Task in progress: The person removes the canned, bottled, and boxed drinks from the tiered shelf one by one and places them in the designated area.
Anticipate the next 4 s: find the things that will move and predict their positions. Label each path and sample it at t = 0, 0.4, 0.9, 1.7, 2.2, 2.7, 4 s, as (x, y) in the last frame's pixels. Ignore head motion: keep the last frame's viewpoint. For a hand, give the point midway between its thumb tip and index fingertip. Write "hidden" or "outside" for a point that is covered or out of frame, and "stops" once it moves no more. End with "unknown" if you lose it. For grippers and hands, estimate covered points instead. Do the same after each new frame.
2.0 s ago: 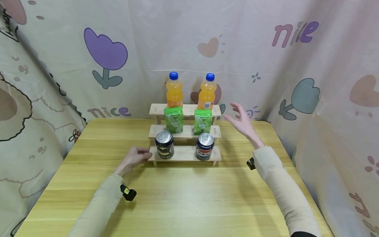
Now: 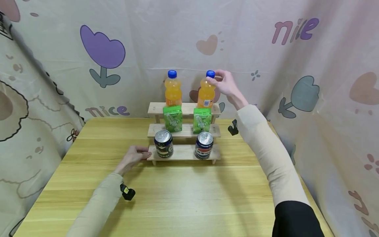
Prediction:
orange drink bottle with blue cap: (207, 92) (222, 88) (237, 104) (231, 124) stops
right hand: (205, 75) (221, 72) (238, 91) (233, 114) (234, 115) (232, 109) (174, 75)

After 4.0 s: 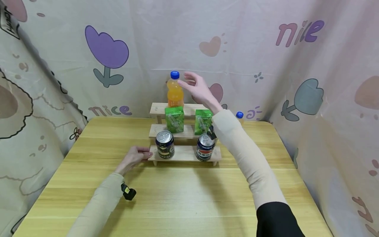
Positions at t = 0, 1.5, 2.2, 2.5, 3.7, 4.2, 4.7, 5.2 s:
orange drink bottle with blue cap: (175, 92) (201, 83) (248, 92) (257, 99) (251, 127) stops
right hand: (177, 76) (198, 63) (250, 74) (259, 82) (254, 117) (254, 119) (250, 110) (211, 113)

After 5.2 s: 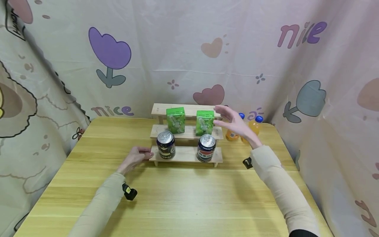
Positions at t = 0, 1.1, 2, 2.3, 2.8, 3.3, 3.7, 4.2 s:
green drink carton: (205, 122) (205, 122) (243, 127) (255, 133) (260, 142) (258, 144) stops
right hand: (212, 114) (203, 114) (245, 120) (258, 125) (263, 136) (260, 138) stops

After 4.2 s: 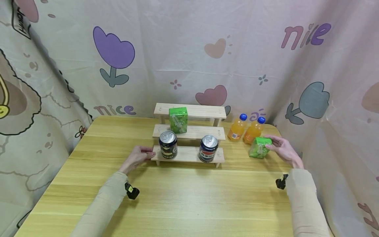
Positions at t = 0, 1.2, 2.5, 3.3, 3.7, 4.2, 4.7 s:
green drink carton: (178, 120) (178, 120) (178, 120) (178, 121) (179, 120) (192, 115) (219, 114)
right hand: (263, 142) (238, 119) (180, 111) (175, 115) (177, 112) (191, 107) (221, 108)

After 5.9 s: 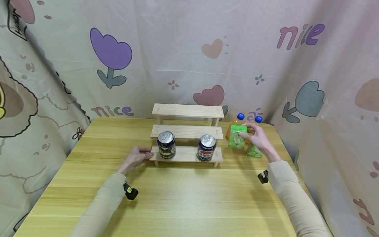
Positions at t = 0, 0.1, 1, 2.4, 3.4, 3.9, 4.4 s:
green drink carton: (237, 136) (237, 138) (235, 144) stops
right hand: (239, 130) (238, 132) (235, 138) (234, 131) (204, 142) (202, 145) (202, 145)

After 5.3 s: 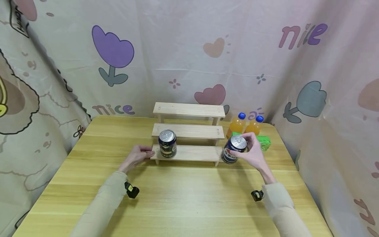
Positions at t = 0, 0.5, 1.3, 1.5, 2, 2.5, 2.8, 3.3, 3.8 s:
dark Pepsi can: (234, 150) (253, 152) (264, 158) stops
right hand: (233, 146) (252, 148) (264, 154) (265, 154) (263, 156) (263, 155) (264, 148) (239, 139) (202, 139)

